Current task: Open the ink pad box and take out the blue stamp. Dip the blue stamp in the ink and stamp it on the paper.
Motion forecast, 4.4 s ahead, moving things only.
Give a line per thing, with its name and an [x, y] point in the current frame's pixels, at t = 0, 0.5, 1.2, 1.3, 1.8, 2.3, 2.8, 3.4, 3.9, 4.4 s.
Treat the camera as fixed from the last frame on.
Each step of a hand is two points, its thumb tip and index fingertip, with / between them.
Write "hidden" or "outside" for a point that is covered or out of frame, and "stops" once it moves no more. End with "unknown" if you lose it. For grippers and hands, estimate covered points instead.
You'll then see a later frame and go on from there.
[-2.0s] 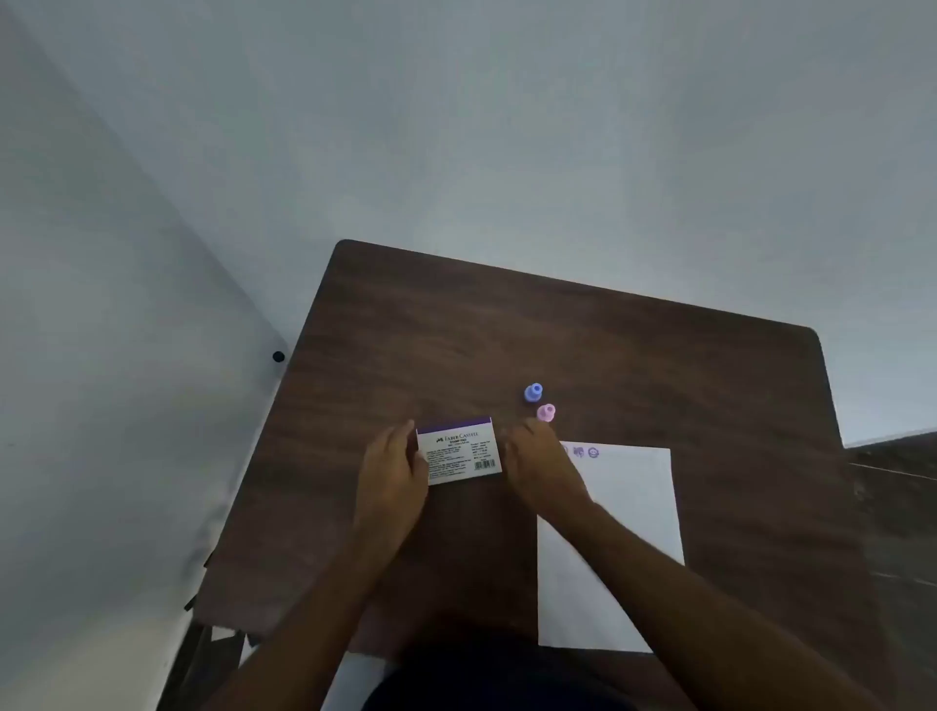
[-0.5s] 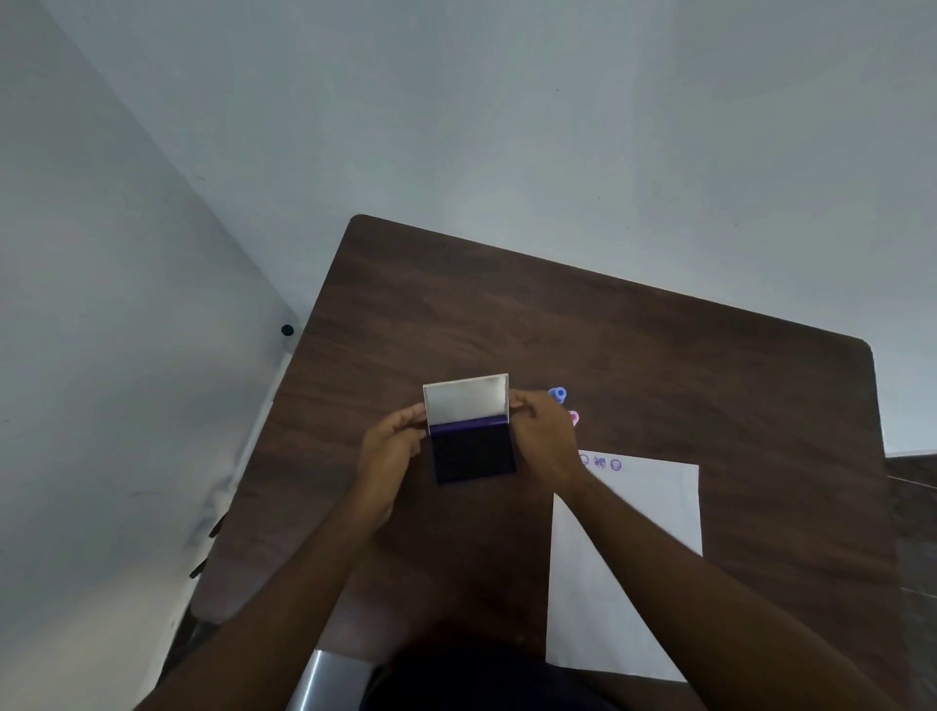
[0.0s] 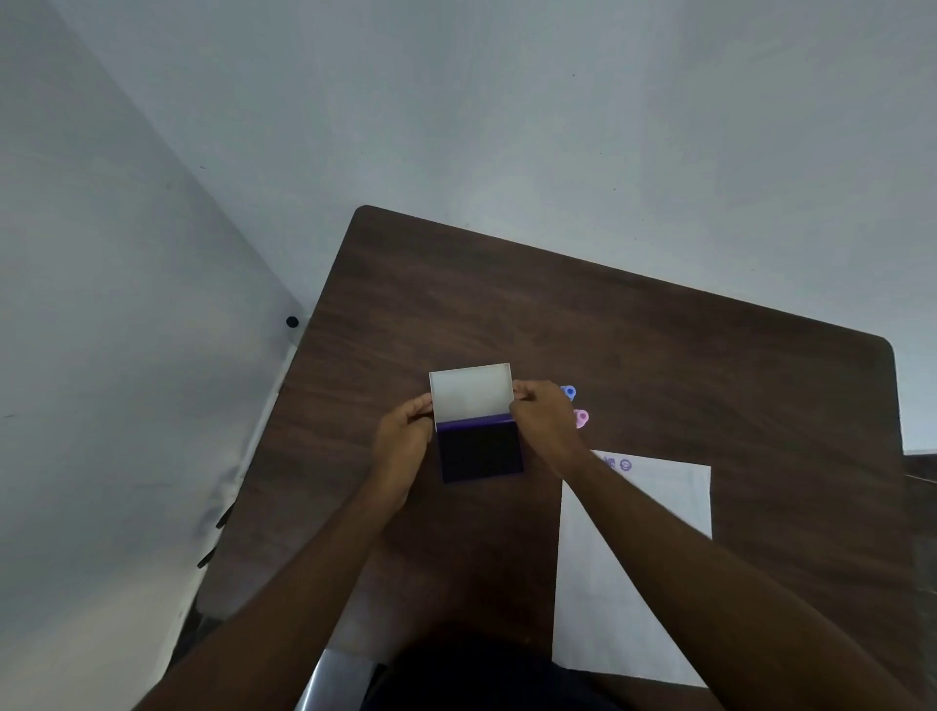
small blue stamp: [570, 391] [566, 392] [561, 393] [560, 393] [546, 408] [534, 452] [524, 449] [519, 440] stops
round blue stamp cap: hidden hidden hidden hidden [531, 408] [520, 450] [505, 447] [432, 446] [400, 444] [396, 447]
left hand: [428, 430]/[434, 397] [428, 424]/[432, 397] [426, 433]/[437, 405] [427, 435]/[438, 406] [478, 426]/[481, 401] [516, 461]/[513, 433] [504, 458]/[505, 433] [432, 460]/[428, 435] [403, 456]/[396, 435] [400, 450]/[398, 418]
right hand: [515, 403]/[504, 394] [521, 395]/[520, 404] [563, 388]/[568, 392] [563, 387]/[568, 393] [541, 409]/[544, 399] [534, 452]/[530, 444] [527, 449]/[523, 443] [527, 443]/[510, 437] stops

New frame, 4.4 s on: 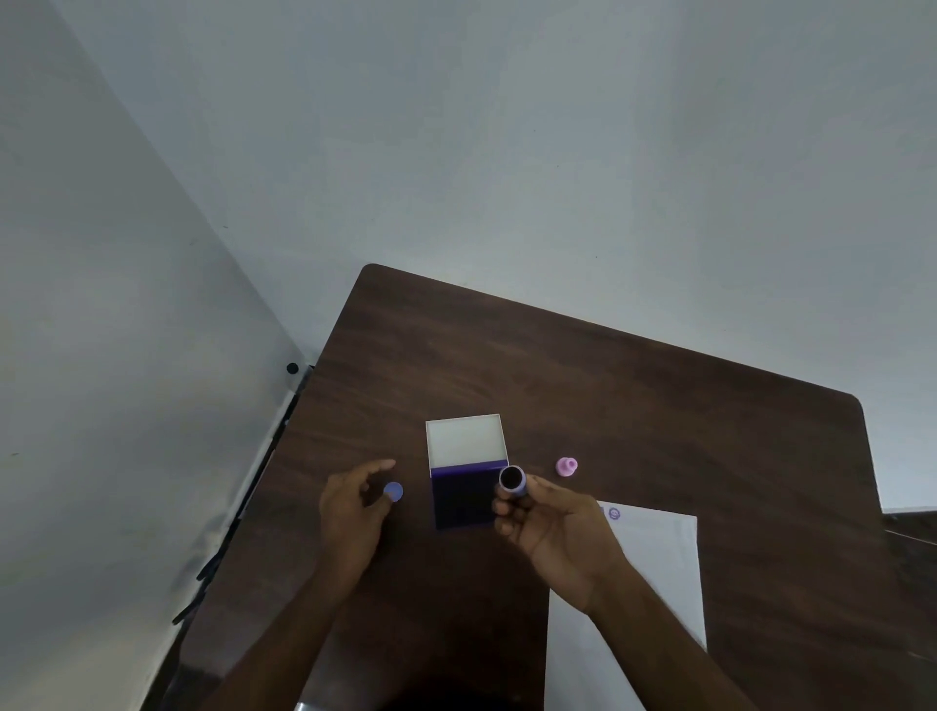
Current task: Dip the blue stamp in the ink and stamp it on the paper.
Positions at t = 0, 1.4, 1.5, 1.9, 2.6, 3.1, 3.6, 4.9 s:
small blue stamp: [512, 481] [511, 474] [511, 475] [497, 482] [492, 480] [479, 490] stops
left hand: [396, 494]/[395, 462] [527, 491]/[520, 454] [527, 493]/[522, 449] [510, 499]/[507, 464] [482, 509]/[467, 458] [467, 546]/[449, 472] [467, 544]/[451, 475] [467, 536]/[451, 467]
right hand: [519, 486]/[499, 482] [517, 476]/[485, 457] [515, 476]/[481, 458] [499, 485]/[469, 469] [501, 480]/[484, 480] [472, 493]/[482, 487] [463, 511]/[480, 489] [476, 497]/[488, 492]

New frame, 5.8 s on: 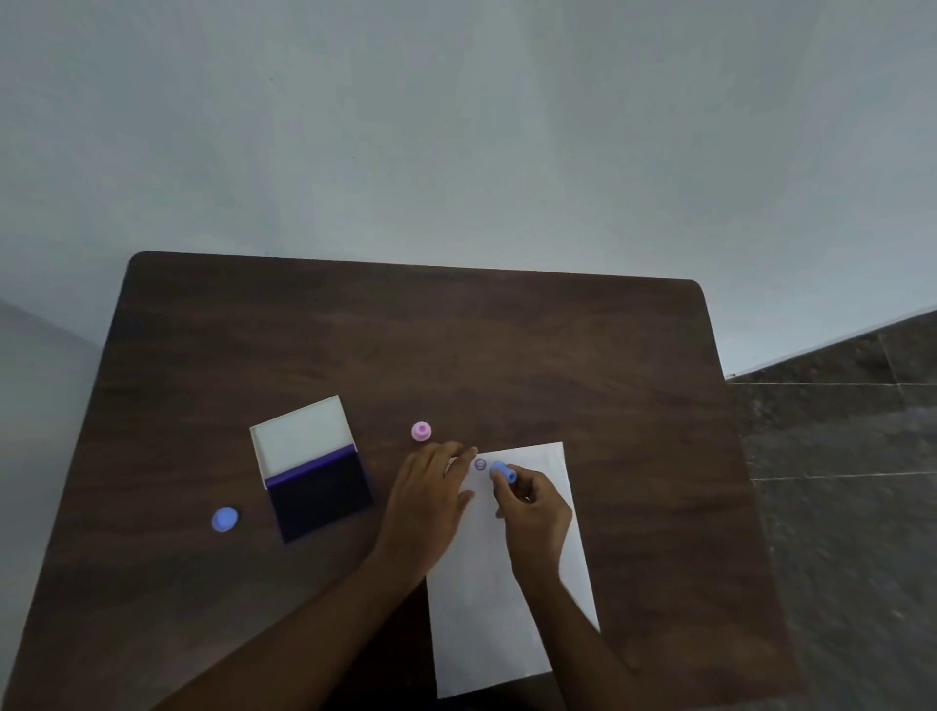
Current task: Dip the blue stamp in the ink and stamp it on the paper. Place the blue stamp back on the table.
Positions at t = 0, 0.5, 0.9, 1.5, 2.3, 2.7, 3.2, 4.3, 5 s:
small blue stamp: [504, 472] [499, 463] [500, 464] [499, 461] [497, 461] [497, 460] [527, 488] [354, 487] [292, 503]
left hand: [472, 523]/[462, 477] [469, 507]/[466, 470] [467, 508]/[465, 471] [469, 510]/[465, 469] [477, 500]/[468, 455] [476, 502]/[468, 457] [481, 496]/[473, 449] [318, 545]/[327, 523] [232, 548]/[208, 550]
right hand: [496, 474]/[505, 477] [487, 466]/[501, 464] [487, 466]/[503, 465] [484, 461]/[501, 460] [484, 460]/[499, 461] [484, 460]/[500, 461] [515, 485]/[527, 489] [349, 494]/[355, 476] [289, 511]/[294, 488]

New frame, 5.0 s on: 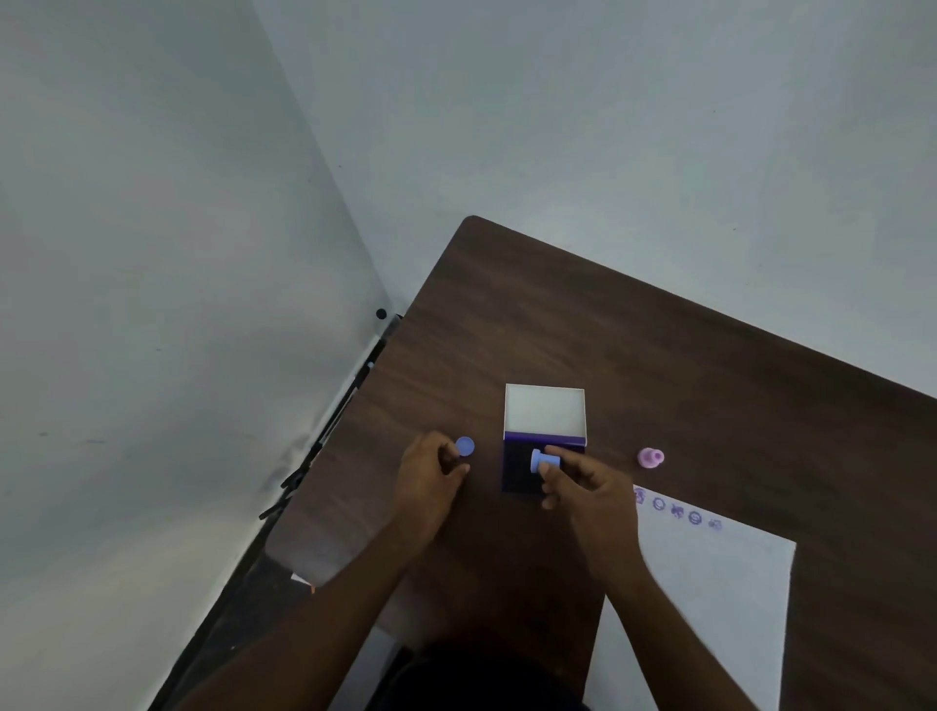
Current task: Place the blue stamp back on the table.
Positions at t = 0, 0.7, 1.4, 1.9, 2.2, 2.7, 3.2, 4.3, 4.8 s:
small blue stamp: [545, 462] [550, 461] [551, 462] [537, 460] [540, 459] [540, 462] [540, 461] [635, 443] [639, 434]
round blue stamp cap: [464, 446] [463, 439] [492, 448] [515, 445] [523, 453] [527, 457] [526, 458] hidden hidden
left hand: [465, 471]/[454, 463] [474, 445]/[459, 433] [481, 437]/[502, 434] [516, 459]/[515, 429] [525, 467]/[524, 435] [527, 467]/[526, 435] [523, 453]/[527, 451] [591, 434]/[598, 425] [607, 426]/[608, 416]
right hand: [544, 467]/[547, 450] [549, 466]/[553, 450] [550, 467]/[554, 450] [535, 470]/[542, 451] [540, 469]/[545, 447] [542, 471]/[546, 451] [540, 471]/[544, 450] [633, 447]/[633, 451] [636, 425]/[640, 434]

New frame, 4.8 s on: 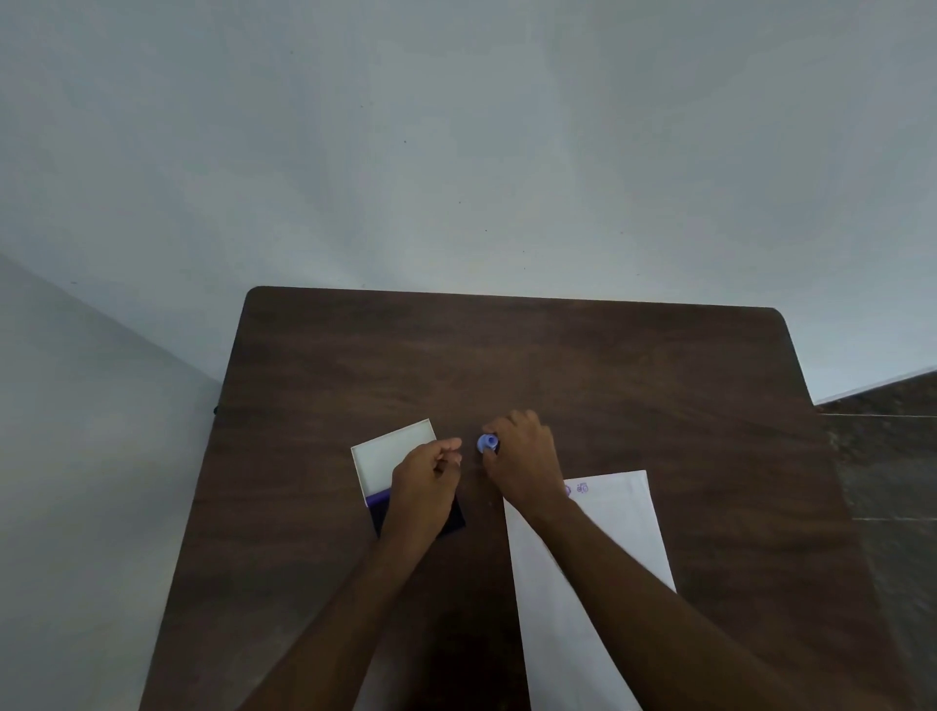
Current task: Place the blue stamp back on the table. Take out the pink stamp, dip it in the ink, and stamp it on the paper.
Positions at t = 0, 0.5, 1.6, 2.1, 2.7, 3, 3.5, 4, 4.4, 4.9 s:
small pink stamp: hidden hidden [480, 469] [440, 477] [400, 489] [391, 494] [393, 491] [391, 496] [382, 510] [387, 503]
round pink stamp cap: hidden hidden hidden [429, 478] [389, 491] [380, 497] [369, 496] [353, 522] [339, 552] [338, 554]
left hand: [452, 453]/[453, 440] [456, 453]/[457, 438] [447, 465]/[451, 453] [428, 470]/[438, 458] [391, 487]/[396, 474] [382, 491]/[387, 477] [372, 499]/[374, 477] [357, 530]/[349, 507] [347, 557]/[337, 542] [345, 556]/[330, 535]
right hand: [481, 437]/[489, 441] [481, 439]/[488, 429] [477, 458]/[479, 466] [430, 473]/[437, 465] [399, 487]/[396, 479] [391, 492]/[386, 485] [391, 489]/[388, 481] [390, 498]/[389, 486] [384, 509]/[383, 500] [391, 505]/[389, 492]

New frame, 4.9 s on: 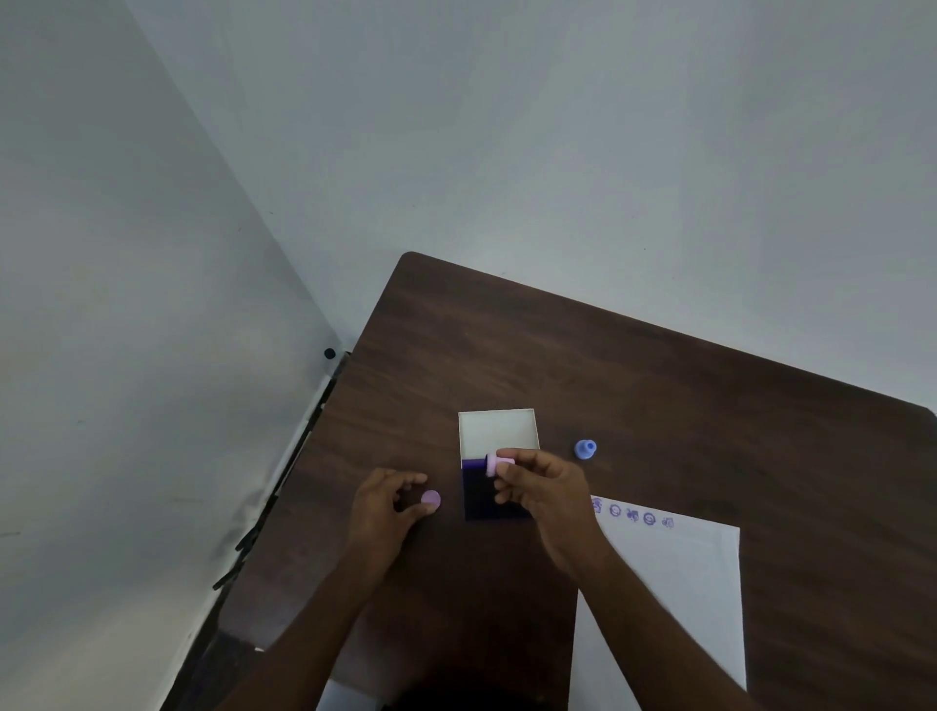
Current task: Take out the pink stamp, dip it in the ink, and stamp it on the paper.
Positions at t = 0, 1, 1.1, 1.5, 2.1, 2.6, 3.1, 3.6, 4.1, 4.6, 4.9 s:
small pink stamp: [499, 465] [528, 473] [525, 474] [520, 471] [521, 484] [510, 484] [509, 483] [509, 483] [508, 485] [564, 496] [662, 525]
left hand: [436, 503]/[428, 480] [531, 495]/[527, 447] [534, 498]/[524, 451] [526, 495]/[528, 450] [495, 524]/[478, 460] [507, 528]/[492, 464] [506, 524]/[492, 461] [506, 522]/[494, 461] [505, 533]/[493, 471] [531, 508]/[523, 469] [620, 527]/[619, 507]
right hand: [499, 469]/[498, 457] [530, 474]/[500, 457] [530, 477]/[499, 459] [525, 475]/[495, 457] [517, 478]/[520, 488] [505, 492]/[513, 476] [505, 483]/[509, 485] [498, 494]/[518, 475] [496, 505]/[523, 481] [562, 487]/[564, 499] [657, 518]/[658, 529]

